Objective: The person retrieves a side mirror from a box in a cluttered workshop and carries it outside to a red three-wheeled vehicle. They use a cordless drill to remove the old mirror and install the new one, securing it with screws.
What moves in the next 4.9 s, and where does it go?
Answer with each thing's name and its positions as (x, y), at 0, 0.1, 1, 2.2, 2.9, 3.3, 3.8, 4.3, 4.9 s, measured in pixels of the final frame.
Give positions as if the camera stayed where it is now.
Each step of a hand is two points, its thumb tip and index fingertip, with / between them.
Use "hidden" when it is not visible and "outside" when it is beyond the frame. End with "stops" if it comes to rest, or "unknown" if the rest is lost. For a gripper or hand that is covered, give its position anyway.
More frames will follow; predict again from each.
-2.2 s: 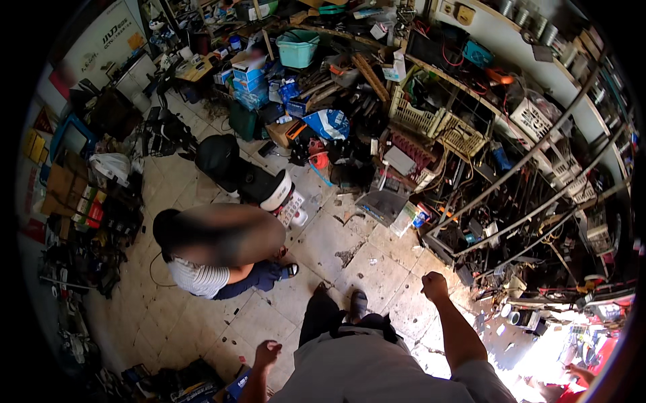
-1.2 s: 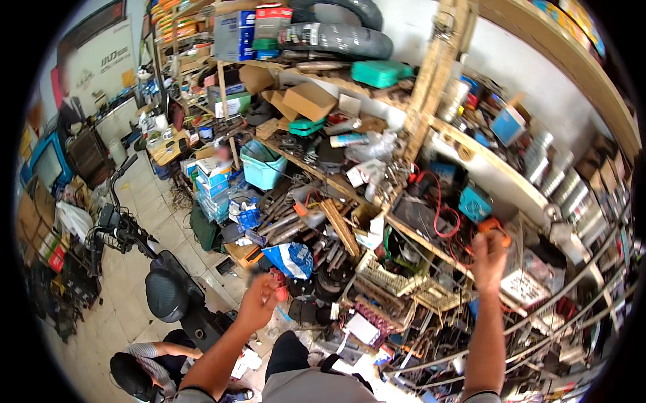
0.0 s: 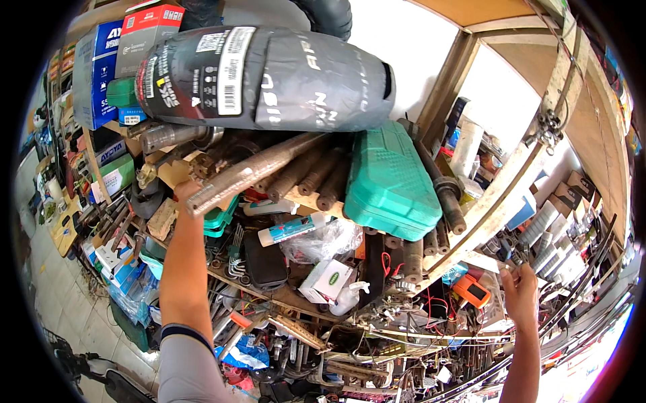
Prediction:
brown cardboard box: (196, 181) (200, 191) hidden hidden hidden hidden hidden hidden outside
right hand: (506, 270)/(516, 281) (504, 272)/(514, 281) outside unknown

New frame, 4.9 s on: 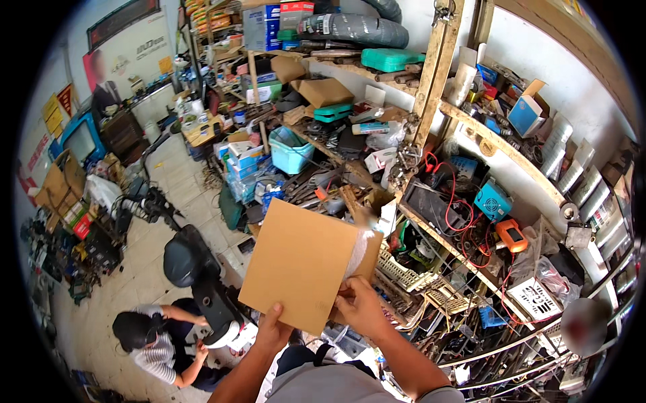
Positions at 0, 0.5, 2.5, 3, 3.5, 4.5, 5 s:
brown cardboard box: (303, 265) (283, 163) (341, 100) stops
bubble-wrapped side mirror: (356, 254) (319, 148) hidden hidden hidden hidden hidden
left hand: (269, 304)/(281, 290) (260, 187)/(274, 184) outside unknown
right hand: (334, 299)/(339, 288) (486, 148)/(499, 152) (261, 379)/(263, 377) outside (89, 353)/(89, 350) (111, 248)/(116, 247) (134, 235)/(138, 239)

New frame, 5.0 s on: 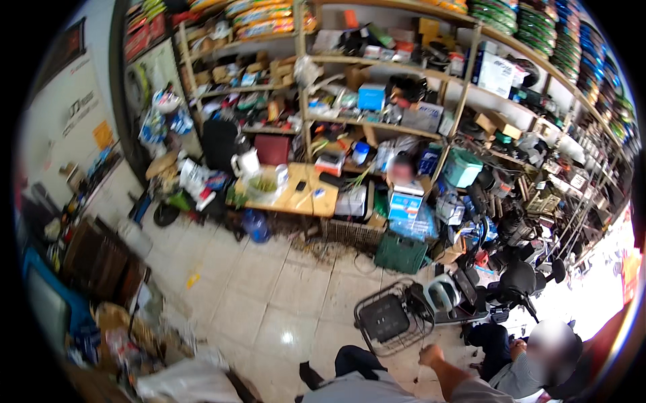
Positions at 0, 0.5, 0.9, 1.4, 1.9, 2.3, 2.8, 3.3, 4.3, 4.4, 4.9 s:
brown cardboard box: (355, 78) (355, 78) (355, 78) (355, 78) (355, 78) (355, 78) (355, 78) (375, 82) (373, 71) (378, 74) (403, 99)
left hand: (244, 393)/(246, 395) (247, 315)/(247, 317) (263, 267)/(261, 269) (288, 241)/(288, 242) (330, 173)/(326, 173) (354, 83)/(345, 83) (365, 79)/(361, 75) (366, 84)/(364, 76) (361, 86)/(361, 69) (364, 86)/(365, 69) (399, 118)/(411, 117)
right hand: (417, 356)/(421, 354) (371, 282)/(373, 283) (383, 257)/(386, 259) (408, 188)/(409, 194) (412, 96)/(416, 92) (419, 83)/(421, 74) (418, 86)/(421, 75) (417, 85)/(418, 74) (392, 89)/(393, 82) (396, 92)/(400, 87) (417, 128)/(406, 123)

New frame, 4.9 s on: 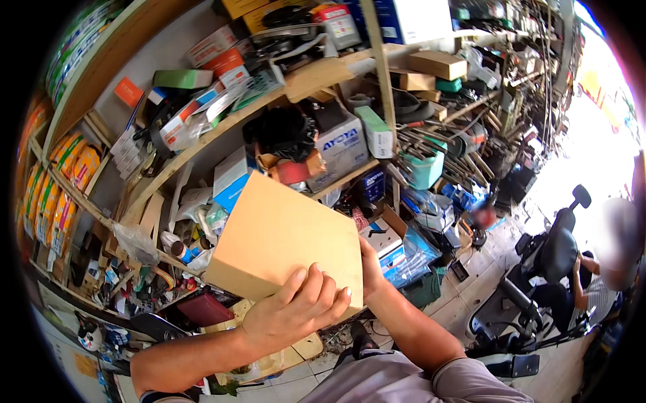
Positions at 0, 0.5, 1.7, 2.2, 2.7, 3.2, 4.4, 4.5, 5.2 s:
brown cardboard box: (288, 247) (308, 260) (259, 231) (220, 197) (241, 162) (253, 200) hidden hidden hidden
black side mirror with orange arrow: hidden hidden (359, 283) (336, 253) (413, 301) outside hidden hidden hidden
black side mirror: hidden hidden hidden (328, 297) (379, 327) (478, 376) outside outside hidden
left hand: (319, 307)/(339, 290) (344, 338)/(370, 320) (283, 291)/(285, 283) (209, 220)/(194, 207) (215, 171)/(201, 161) (280, 246)/(282, 236) outside outside unknown
right hand: (351, 234)/(324, 237) (381, 273)/(354, 267) (355, 274)/(370, 249) (358, 269)/(377, 242) (426, 329)/(448, 308) outside unknown

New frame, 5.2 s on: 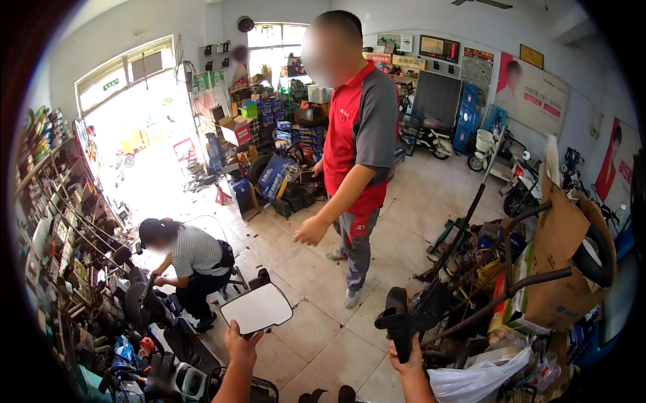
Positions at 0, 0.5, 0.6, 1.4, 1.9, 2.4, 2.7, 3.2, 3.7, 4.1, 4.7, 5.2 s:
black side mirror with orange arrow: (398, 322) (393, 313) (389, 308) (298, 215) (248, 175) (208, 157) (192, 144) (149, 157) (136, 155) (143, 146) (153, 143) (164, 139)
black side mirror: (256, 308) (265, 299) (263, 297) (225, 237) (218, 191) (196, 166) (180, 152) (158, 155) (141, 156) (132, 158) (137, 149) (158, 135)
left hand: (231, 320)/(240, 318) (237, 309)/(247, 306) (234, 307)/(245, 303) (217, 256)/(217, 250) (207, 201)/(210, 200) (189, 176)/(189, 175) (179, 161)/(176, 161) (157, 164)/(153, 162) (141, 160)/(140, 162) (131, 160)/(130, 164) (135, 150)/(136, 152) (158, 137)/(159, 138)
right hand: (418, 331)/(402, 332) (414, 320)/(397, 321) (410, 314)/(392, 315) (308, 219)/(299, 222) (253, 178)/(248, 177) (215, 154)/(210, 157) (197, 142)/(193, 145) (156, 153)/(153, 157) (140, 151)/(139, 156) (144, 144)/(144, 148) (153, 142)/(154, 144) (163, 139)/(165, 139)

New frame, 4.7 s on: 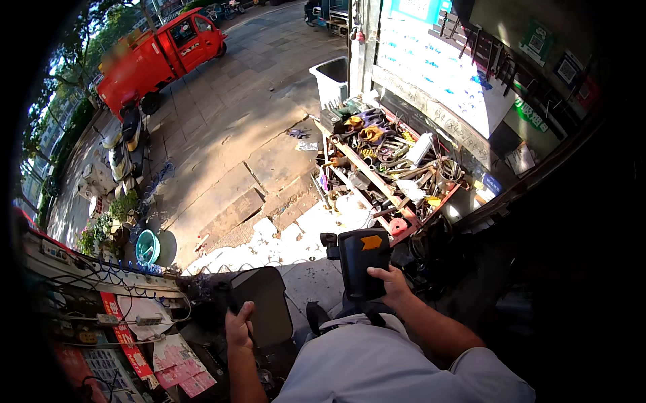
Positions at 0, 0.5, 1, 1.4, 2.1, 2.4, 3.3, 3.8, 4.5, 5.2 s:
black side mirror with orange arrow: (363, 264) (405, 219) (407, 227) (385, 184) (384, 189) (388, 201) (378, 154) (387, 142) (386, 124) (407, 224)
black side mirror: (261, 306) (334, 169) (364, 160) (355, 156) (357, 143) (373, 152) (388, 131) (388, 131) (385, 152) (382, 167)
left hand: (249, 305)/(245, 297) (322, 167)/(322, 164) (357, 157)/(360, 156) (354, 157)/(354, 156) (351, 147)/(353, 145) (367, 153)/(369, 150) (386, 135)/(388, 145) (369, 116)/(378, 124) (350, 120)/(357, 113) (374, 162)/(364, 155)
right hand: (371, 269)/(366, 263) (404, 226)/(408, 220) (402, 231)/(411, 231) (377, 194)/(381, 194) (372, 200)/(390, 201) (380, 209)/(385, 214) (384, 174)/(391, 165) (377, 138)/(419, 137) (372, 154)/(380, 147) (390, 238)/(389, 238)

